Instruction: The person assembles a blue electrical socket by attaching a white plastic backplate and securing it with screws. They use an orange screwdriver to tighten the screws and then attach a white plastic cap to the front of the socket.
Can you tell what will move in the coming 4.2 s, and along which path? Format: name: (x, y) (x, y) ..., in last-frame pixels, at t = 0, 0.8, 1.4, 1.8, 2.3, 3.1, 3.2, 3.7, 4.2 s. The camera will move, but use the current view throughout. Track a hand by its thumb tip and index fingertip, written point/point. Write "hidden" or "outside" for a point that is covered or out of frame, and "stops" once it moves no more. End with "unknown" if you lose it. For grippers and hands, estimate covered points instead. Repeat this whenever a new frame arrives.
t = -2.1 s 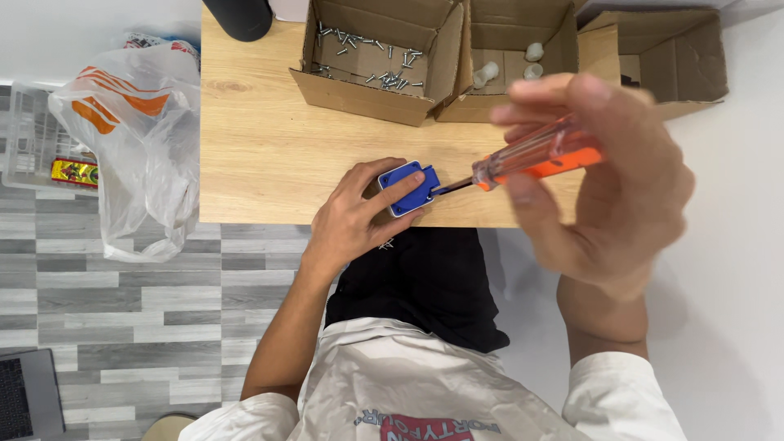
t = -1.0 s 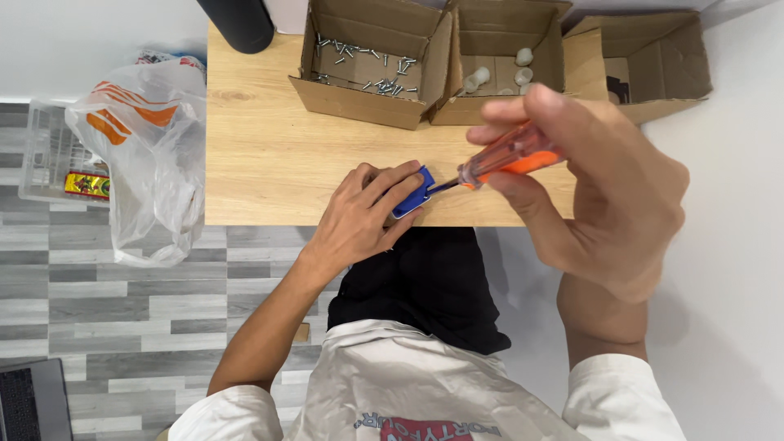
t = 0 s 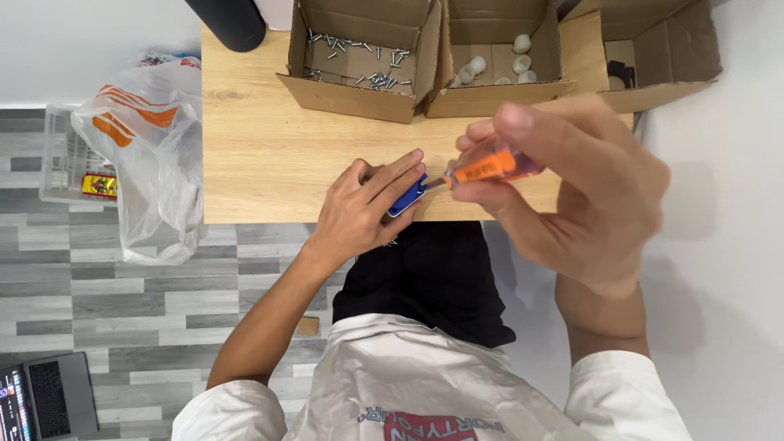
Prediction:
orange-handled screwdriver: (478, 168) (499, 177) (485, 176) (486, 174) (481, 157) (601, 118) (582, 102) (527, 137) (488, 147)
blue electrical socket: (402, 191) (402, 193) (401, 195) (401, 195) (403, 194) (399, 190) (396, 189) (401, 178) (400, 175)
left hand: (419, 195)/(422, 166) (427, 202)/(425, 175) (426, 206)/(424, 175) (425, 206)/(424, 176) (429, 203)/(426, 176) (420, 197)/(423, 171) (420, 194)/(418, 169) (423, 197)/(400, 149) (391, 44)/(389, 29)
right hand: (461, 180)/(512, 118) (458, 177)/(512, 96) (467, 163)/(490, 110) (434, 160)/(507, 110) (407, 183)/(506, 106) (590, 110)/outside (643, 114)/(726, 85) (508, 157)/(535, 130) (480, 168)/(490, 169)

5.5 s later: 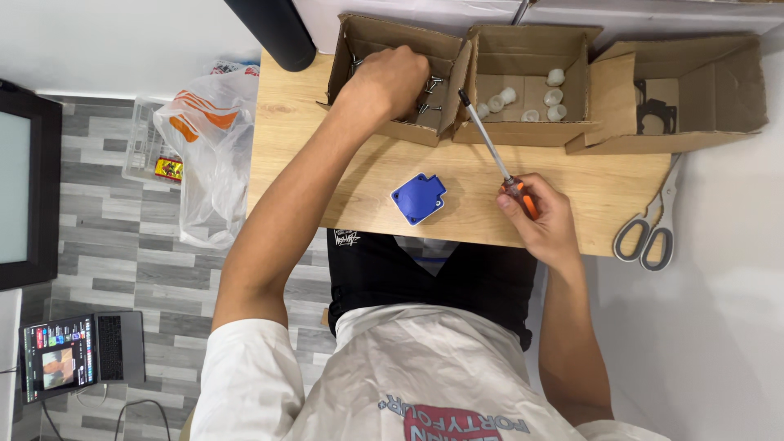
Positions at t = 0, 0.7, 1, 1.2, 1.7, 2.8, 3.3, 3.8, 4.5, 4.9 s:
orange-handled screwdriver: (506, 175) (505, 177) (504, 178) (505, 179) (504, 178) (514, 181) (577, 218) (602, 250) (573, 231) (562, 223)
small silver screw: (439, 203) (439, 203) (439, 203) (439, 203) (439, 203) (439, 203) (442, 200) (431, 181) stops
small silver screw: hidden (419, 160) (407, 213) (410, 216) (413, 217) hidden (415, 220) (430, 210) (426, 207) (423, 204)
left hand: (389, 87)/(406, 84) (416, 163)/(418, 159) (404, 216)/(408, 213) (405, 219)/(406, 219) (406, 219)/(413, 219) (414, 229)/(415, 219) (421, 223)/(414, 204) (439, 219)/(418, 203) (437, 212)/(431, 190) (436, 212)/(432, 191)
right hand: (501, 198)/(505, 194) (501, 199)/(503, 192) (501, 200)/(503, 193) (500, 200)/(502, 192) (500, 199)/(502, 192) (506, 208)/(519, 169) (597, 246)/(653, 236) (655, 276)/(766, 280) (613, 256)/(711, 232) (603, 246)/(696, 214)

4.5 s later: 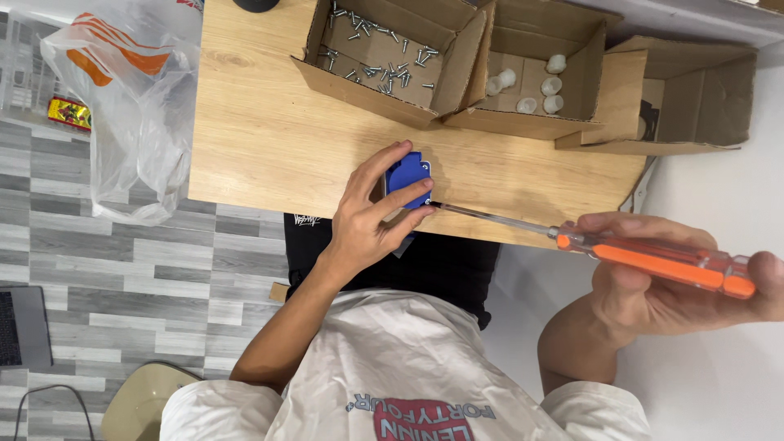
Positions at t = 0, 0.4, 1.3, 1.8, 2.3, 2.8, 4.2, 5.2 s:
orange-handled screwdriver: (594, 245) (591, 239) (541, 207) (535, 215) (538, 222) (537, 214) (544, 217) (524, 215)
right hand: (632, 274)/(758, 267) (631, 267)/(758, 252) (582, 233)/(667, 186) (532, 247)/(630, 203) (527, 261)/(640, 217) (544, 241)/(663, 202) (567, 219)/(688, 199) (550, 217)/(626, 207)

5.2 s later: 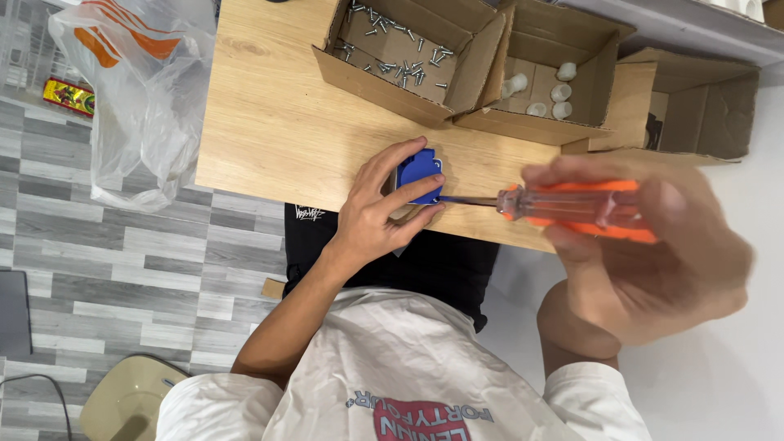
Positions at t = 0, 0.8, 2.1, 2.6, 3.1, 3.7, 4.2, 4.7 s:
orange-handled screwdriver: (549, 206) (546, 208) (545, 206) (543, 206) (542, 211) (549, 223) (548, 219) (541, 216)
right hand: (568, 212)/(661, 195) (529, 221)/(643, 187) (578, 219)/(656, 162) (584, 221)/(656, 180) (570, 222)/(659, 190) (517, 241)/(637, 205) (528, 232)/(635, 197) (518, 222)/(621, 198)

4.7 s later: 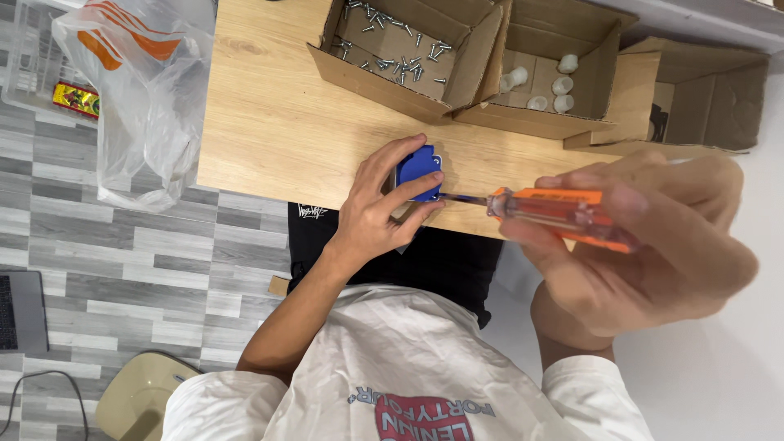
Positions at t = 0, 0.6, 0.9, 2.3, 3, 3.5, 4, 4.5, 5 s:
orange-handled screwdriver: (535, 208) (533, 216) (536, 216) (607, 148) (517, 157) stops
left hand: (443, 200)/(441, 176) (443, 201)/(439, 177) (442, 202)/(439, 176) (448, 210)/(441, 176) (433, 60)/(447, 41) (413, 41)/(428, 53) (411, 54)/(421, 55) (435, 51)/(445, 50) (416, 168)/(420, 163)
right hand: (513, 215)/(615, 189) (495, 227)/(596, 196) (550, 212)/(615, 202) (570, 184)/(606, 191) (509, 183)/(512, 174) (511, 183)/(514, 174) (512, 181)/(512, 173) stops

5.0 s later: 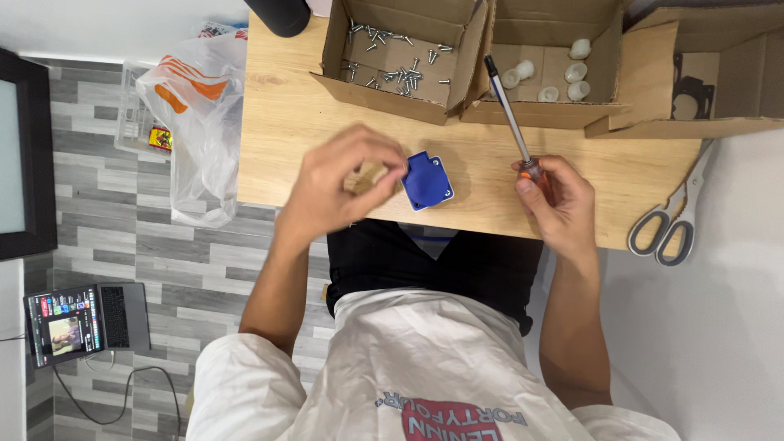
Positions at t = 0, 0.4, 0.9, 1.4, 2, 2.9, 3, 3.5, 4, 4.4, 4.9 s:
orange-handled screwdriver: (526, 157) (525, 156) (526, 157) (524, 156) (528, 174) (607, 224) (603, 224) (593, 220) (583, 220) (498, 199) (497, 187)
small silver screw: (436, 162) (436, 162) (436, 162) (436, 162) (436, 160) (409, 157) (409, 157) hidden hidden hidden hidden
small silver screw: (448, 192) (448, 192) (448, 192) (448, 192) (449, 191) (438, 158) stops
small silver screw: (404, 169) (416, 204) (417, 203) (417, 201) (416, 205) (435, 192) (435, 193) (431, 193) (429, 192) (415, 192) (411, 190)
left hand: (405, 172)/(407, 167) (413, 208)/(415, 206) (413, 208)/(418, 208) (411, 205)/(415, 208) (427, 218)/(428, 181) (443, 203)/(420, 184) (443, 203)/(420, 184) (441, 202)/(420, 183) (441, 198)/(422, 182) stops
right hand: (520, 179)/(517, 166) (520, 178)/(517, 165) (519, 179)/(518, 166) (519, 179)/(517, 164) (523, 207)/(552, 168) (654, 250)/(678, 205) (655, 242)/(730, 219) (642, 230)/(761, 222) (637, 237)/(750, 220) (534, 199)/(553, 179) (520, 195)/(552, 160)

